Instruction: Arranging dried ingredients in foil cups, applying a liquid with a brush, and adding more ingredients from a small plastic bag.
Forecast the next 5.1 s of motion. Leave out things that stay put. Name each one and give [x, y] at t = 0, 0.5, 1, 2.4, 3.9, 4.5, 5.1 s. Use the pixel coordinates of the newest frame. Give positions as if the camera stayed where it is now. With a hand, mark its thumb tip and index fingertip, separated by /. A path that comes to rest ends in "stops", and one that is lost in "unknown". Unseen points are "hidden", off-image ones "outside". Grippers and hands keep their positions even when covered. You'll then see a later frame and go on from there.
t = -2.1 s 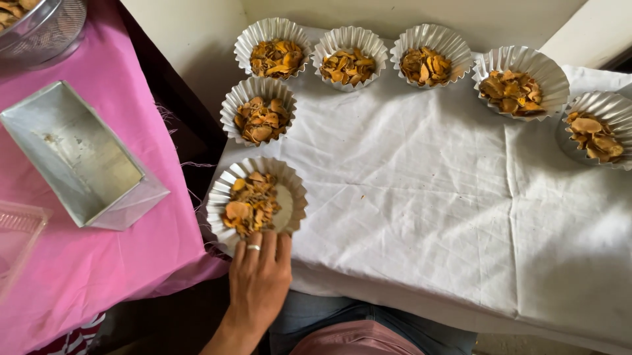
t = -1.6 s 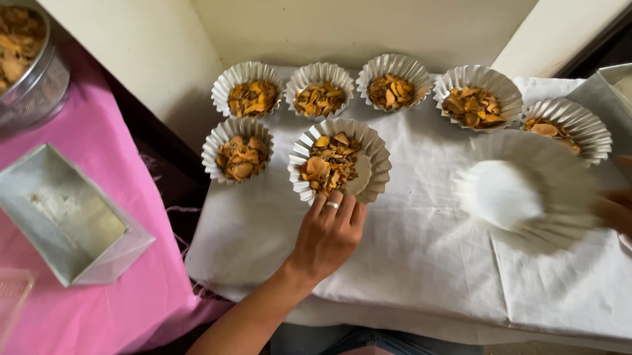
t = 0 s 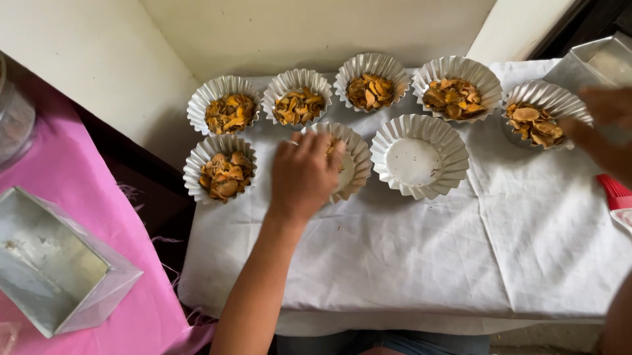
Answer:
red silicone brush with clear handle: [622, 210] [609, 189] [600, 174] [288, 175] [267, 159] [268, 160] [256, 160]
dried orange slice: hidden hidden hidden [357, 161] [418, 161] stops
left hand: [344, 148]/[329, 147] [312, 140]/[311, 137] [320, 142]/[319, 127] [329, 157]/[331, 140] [307, 141]/[305, 126] [305, 141]/[303, 126] [291, 136]/[288, 121]

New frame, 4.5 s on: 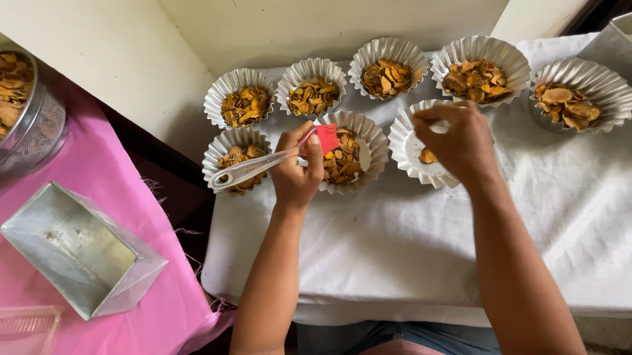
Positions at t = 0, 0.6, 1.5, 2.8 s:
red silicone brush with clear handle: [276, 158] [265, 157] [285, 174] [268, 157]
left hand: [313, 137]/[311, 123] [299, 133]/[296, 118] [326, 150]/[327, 131] [300, 134]/[298, 119]
right hand: [411, 128]/[412, 122] [353, 171]/[351, 165] [355, 132]/[353, 123] [345, 154]/[349, 148]

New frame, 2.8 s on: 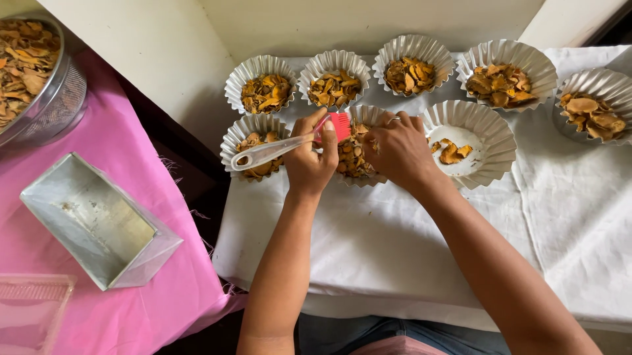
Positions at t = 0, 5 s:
red silicone brush with clear handle: [292, 144] [278, 144]

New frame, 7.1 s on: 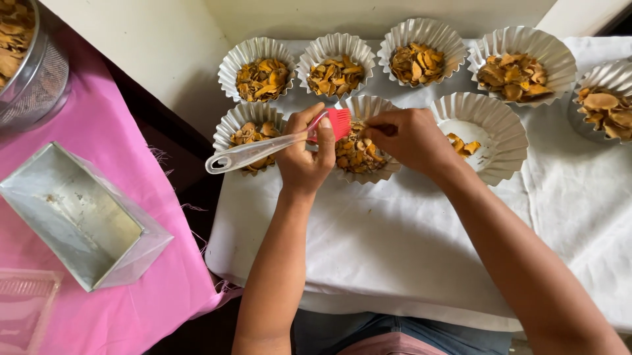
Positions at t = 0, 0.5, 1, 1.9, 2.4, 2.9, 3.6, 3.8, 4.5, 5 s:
red silicone brush with clear handle: [280, 143] [282, 142] [280, 152] [287, 140] [280, 141] [291, 164] [285, 144] [285, 144] [315, 149] [306, 136]
left hand: [324, 121]/[324, 106] [326, 121]/[326, 107] [326, 126]/[326, 109] [330, 124]/[329, 107] [321, 118]/[322, 105] [334, 137]/[332, 118] [323, 120]/[321, 105] [324, 119]/[323, 103] [355, 129]/[356, 114] [343, 119]/[337, 100]
right hand: [370, 135]/[365, 125] [373, 151]/[373, 136] [368, 136]/[369, 131] [459, 122]/[467, 114] [356, 161]/[361, 153] [373, 127]/[370, 122] [412, 142]/[412, 126] [367, 167]/[370, 147] [385, 119]/[381, 122] [458, 107]/[476, 116]

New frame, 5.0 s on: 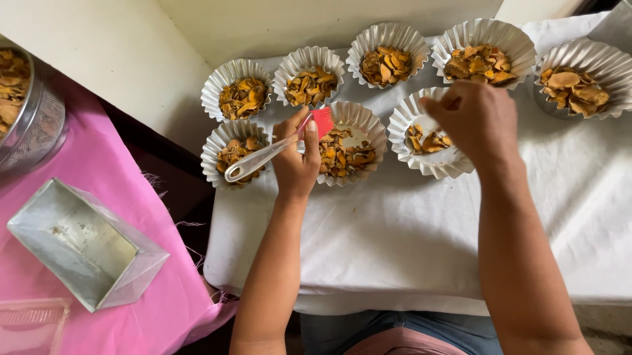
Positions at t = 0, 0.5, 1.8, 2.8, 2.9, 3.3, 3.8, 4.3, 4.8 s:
red silicone brush with clear handle: [280, 146] [285, 139] [271, 155] [272, 155] [274, 161] [268, 157] [270, 154] [293, 166] [272, 154]
narrow dried slice: hidden hidden [390, 126] [446, 122] stops
left hand: [312, 127]/[306, 109] [319, 123]/[315, 110] [308, 132]/[309, 118] [310, 131]/[309, 118] [316, 141]/[317, 126] [303, 131]/[304, 116] [309, 129]/[308, 116] [331, 142]/[331, 125] [308, 131]/[306, 116]
right hand: [424, 102]/[442, 109] [387, 139]/[398, 133] [401, 128]/[410, 124] [366, 161]/[376, 158] [363, 151]/[368, 150] [385, 129]/[390, 133] [366, 157]/[372, 148] [359, 135]/[358, 133] [413, 142]/[442, 141]

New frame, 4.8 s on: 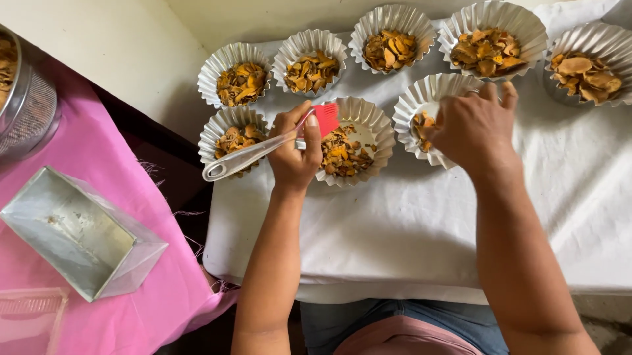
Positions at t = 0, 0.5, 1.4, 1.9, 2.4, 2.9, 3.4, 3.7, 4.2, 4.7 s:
red silicone brush with clear handle: [273, 144] [268, 144] [269, 144] [283, 154] [276, 151] [273, 150] [295, 157] [266, 148] [273, 145] [271, 146]
round dried slice: hidden hidden hidden hidden hidden hidden [371, 122] [377, 118] [418, 115] [459, 112]
left hand: [310, 120]/[308, 105] [305, 117]/[303, 101] [307, 117]/[306, 103] [326, 132]/[329, 118] [318, 127]/[317, 110] [314, 123]/[315, 109] [341, 134]/[341, 118] [304, 120]/[303, 106] [313, 120]/[312, 108] [310, 120]/[309, 106]
right hand: [417, 132]/[447, 131] [332, 168]/[334, 153] [364, 152]/[365, 146] [369, 117]/[372, 118] [441, 121]/[452, 113] [366, 160]/[369, 150] [371, 123]/[370, 128] [392, 119]/[396, 119] [383, 129]/[394, 119] [354, 142]/[360, 138]

